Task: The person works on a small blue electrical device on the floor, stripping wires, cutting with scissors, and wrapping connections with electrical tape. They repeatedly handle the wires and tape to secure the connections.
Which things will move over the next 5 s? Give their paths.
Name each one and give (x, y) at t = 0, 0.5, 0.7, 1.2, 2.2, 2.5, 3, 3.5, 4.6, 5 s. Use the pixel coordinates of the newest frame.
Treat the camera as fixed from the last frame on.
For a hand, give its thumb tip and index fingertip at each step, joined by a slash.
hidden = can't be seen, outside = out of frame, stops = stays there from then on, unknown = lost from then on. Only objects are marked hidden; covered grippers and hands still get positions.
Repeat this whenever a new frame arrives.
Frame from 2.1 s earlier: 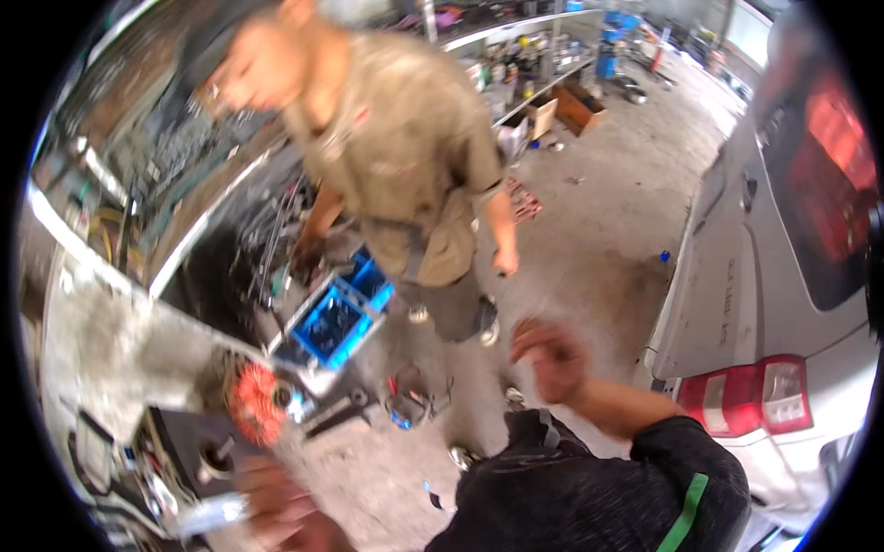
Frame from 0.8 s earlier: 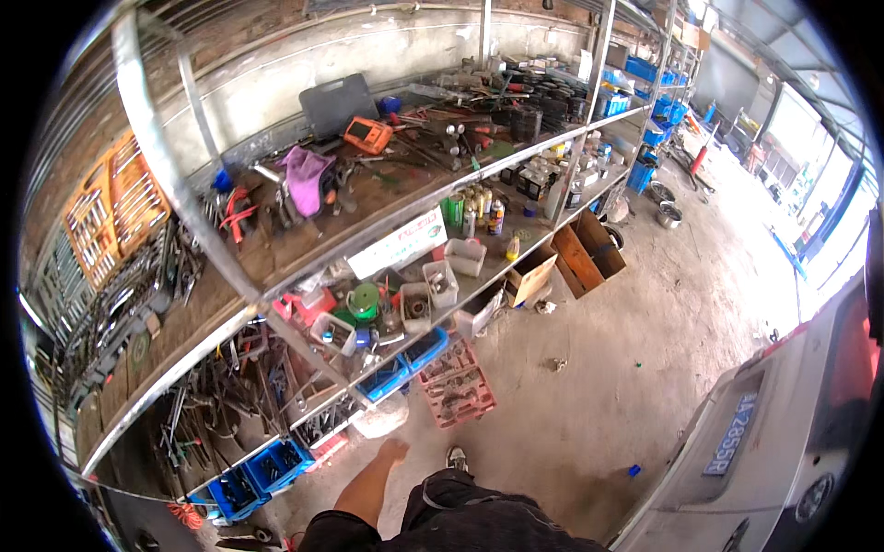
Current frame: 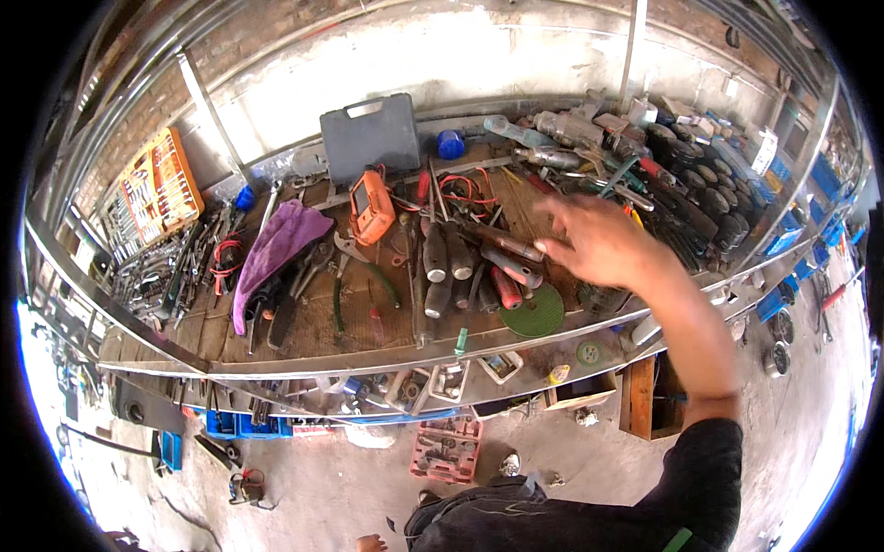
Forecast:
scissors with red and yellow handles: (631, 213) (607, 222) hidden hidden (255, 465) (234, 500) (259, 508) (297, 517) (256, 508) (256, 508)
left hand: (383, 527)/(380, 527) (420, 516)/(424, 519) (413, 497)/(414, 502) (396, 527)/(399, 529) outside (225, 541)/(230, 544) (215, 500)/(218, 500) (236, 484)/(237, 475) (235, 485)/(235, 482) (237, 490)/(237, 488)
right hand: (543, 250)/(542, 221) (627, 225)/(626, 225) (584, 287)/(580, 284) (483, 453)/(491, 454) (256, 468)/(265, 467) (235, 507)/(242, 504) (254, 500)/(260, 511) (290, 513)/(297, 518) (243, 484)/(247, 482) (245, 485)/(248, 478)

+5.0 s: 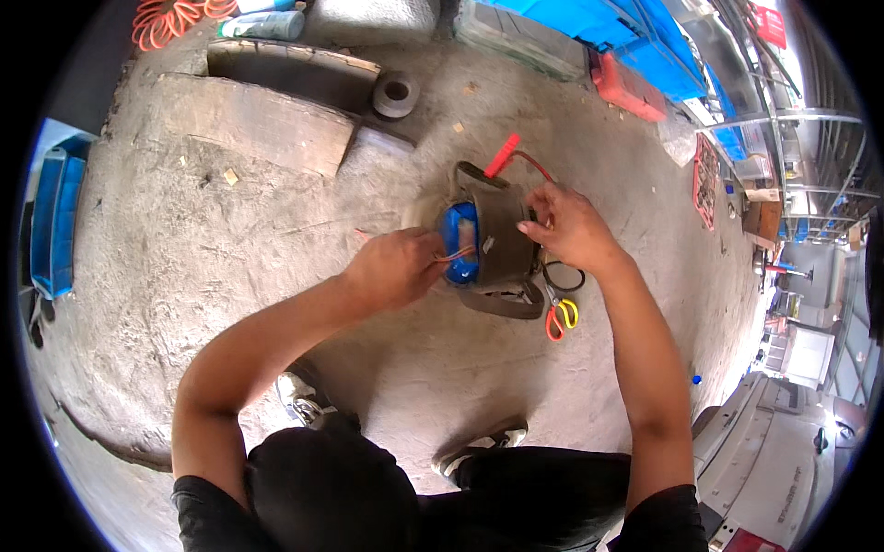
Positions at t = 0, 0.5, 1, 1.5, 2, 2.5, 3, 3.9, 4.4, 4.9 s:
thin red and yellow wires with black connector: (447, 257) (452, 254) (449, 252) (451, 250) (464, 224) (438, 237) (434, 240) (448, 239) (443, 229) (429, 227)
left hand: (442, 267)/(434, 255) (457, 267)/(464, 249) (453, 265)/(461, 246) (448, 256)/(452, 246) (457, 229)/(457, 222) (417, 236)/(411, 231) (410, 244)/(413, 233) (445, 242)/(434, 241) (453, 227)/(441, 228) (446, 235)/(432, 228)
right hand: (524, 222)/(530, 194) (556, 230)/(556, 222) (485, 264)/(515, 265) (484, 251)/(498, 250) (501, 256)/(505, 262) (482, 255)/(492, 251) (467, 253)/(470, 244) (467, 253)/(466, 241) (584, 313)/(588, 311) (546, 316)/(562, 309)

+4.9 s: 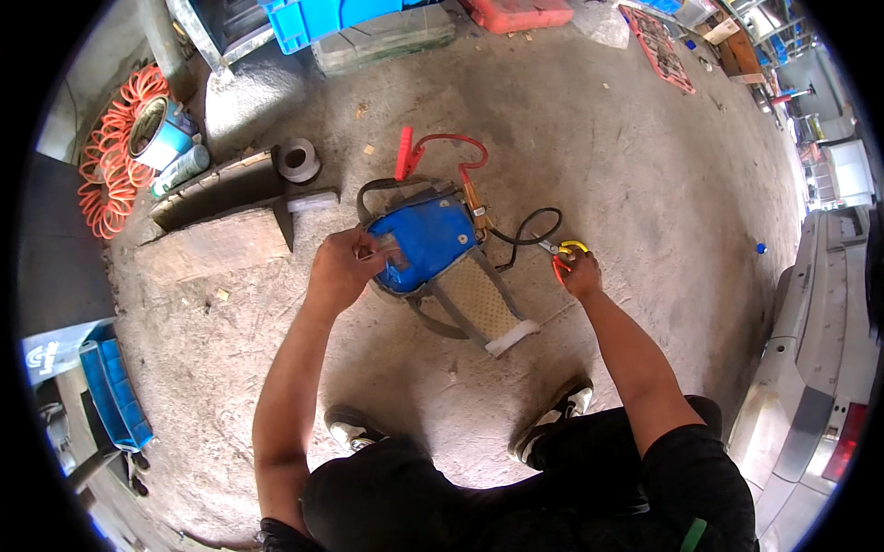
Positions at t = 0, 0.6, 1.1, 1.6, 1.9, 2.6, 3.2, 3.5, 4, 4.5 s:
scissors with red and yellow handles: (564, 257) (558, 261) (574, 280) (600, 341) (561, 371) (519, 357) stops
thin red and yellow wires with black connector: (373, 254) (378, 250) (374, 248) (359, 246) (357, 247) (358, 239) (386, 230) (415, 217) (417, 210) (396, 234)
left hand: (383, 255)/(372, 255) (399, 263)/(387, 251) (379, 244)/(375, 227) (353, 239)/(366, 217) (344, 229)/(361, 208) (366, 217)/(381, 191) (382, 203)/(391, 164) (396, 200)/(407, 163) (407, 211)/(411, 191) (350, 220)/(363, 181)
right hand: (558, 265)/(571, 250) (558, 271)/(574, 248) (574, 290)/(583, 274) (599, 356)/(608, 338) (576, 383)/(567, 358) (519, 453)/(495, 451) (461, 250)/(444, 240) (431, 253)/(440, 243) (450, 246)/(454, 240) (449, 251)/(459, 241)

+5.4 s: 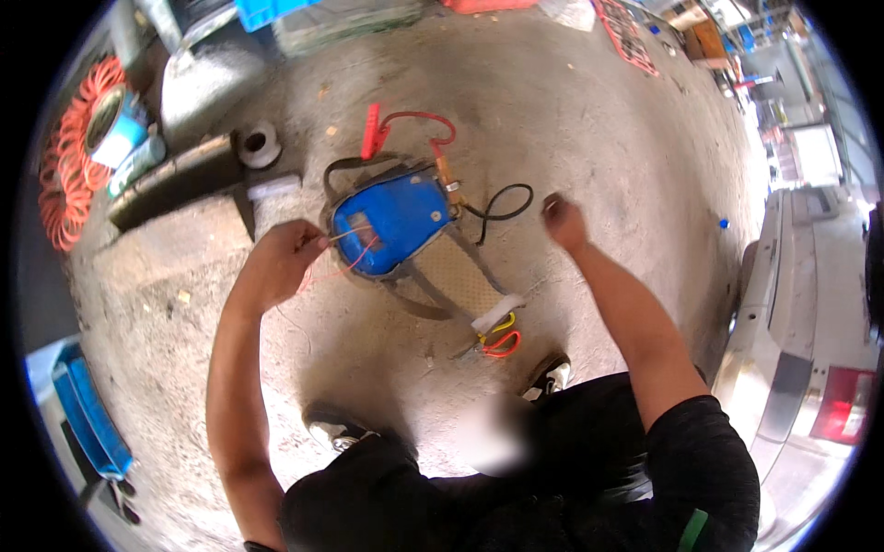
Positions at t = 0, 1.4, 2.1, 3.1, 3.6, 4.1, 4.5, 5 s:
scissors with red and yellow handles: (495, 338) (508, 408) (381, 295) (384, 278) (380, 275) (379, 276) (392, 291) (494, 368)
thin red and yellow wires with black connector: (336, 244) (359, 250) (362, 249) (362, 250) (357, 252) (356, 254) (326, 272) (348, 276)
left hand: (321, 243)/(317, 246) (345, 240)/(341, 241) (349, 237)/(345, 240) (348, 236)/(347, 244) (348, 241)/(347, 247) (348, 244)/(350, 250) (288, 242)/(294, 244) (302, 305)/(311, 312)
right hand: (544, 206)/(546, 204) (524, 422)/(508, 403) (415, 253)/(396, 317) (432, 233)/(382, 304) (414, 236)/(371, 292) (406, 242)/(381, 296) (410, 286)/(396, 317) (504, 374)/(488, 349)

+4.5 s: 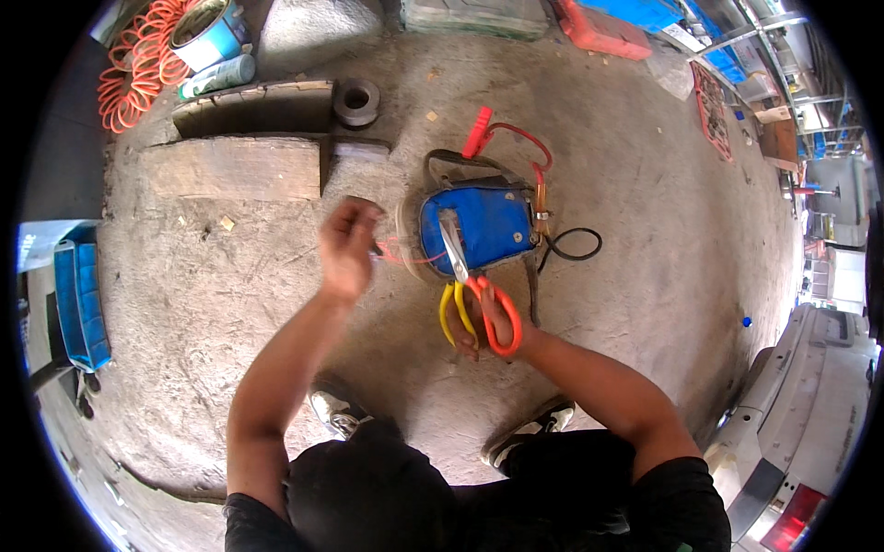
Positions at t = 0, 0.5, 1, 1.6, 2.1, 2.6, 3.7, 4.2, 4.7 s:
scissors with red and yellow handles: (474, 299) (514, 394) (505, 332) stops
left hand: (365, 211)/(370, 214) (348, 273)/(354, 283) (289, 329)/(277, 337) (655, 337)/(641, 354) (757, 115)/(751, 119) (818, 291)/(813, 312) unknown
right hand: (478, 295)/(449, 320) (517, 402)/(510, 373) (543, 335)/(546, 327) (687, 450)/(679, 437) (775, 234)/(770, 239) (764, 52)/(759, 47) unknown

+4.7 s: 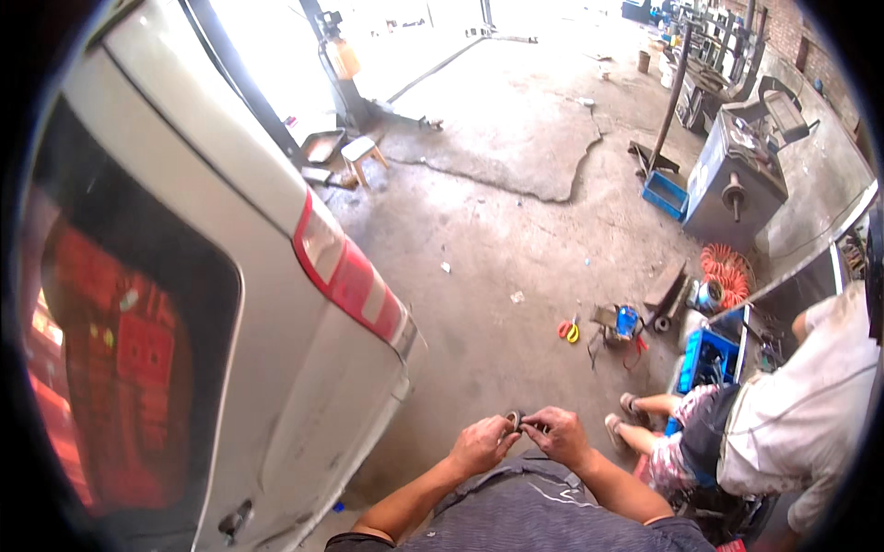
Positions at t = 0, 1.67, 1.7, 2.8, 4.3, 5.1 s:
roll of black electrical tape: (517, 421) (623, 208) (625, 214) (626, 325) stops
left hand: (518, 436)/(510, 429) (625, 208)/(619, 212) (625, 212)/(618, 216) (630, 310)/(632, 314) stops
right hand: (525, 430)/(528, 423) (626, 199)/(629, 209) (627, 203)/(631, 214) (618, 322)/(627, 324) stops

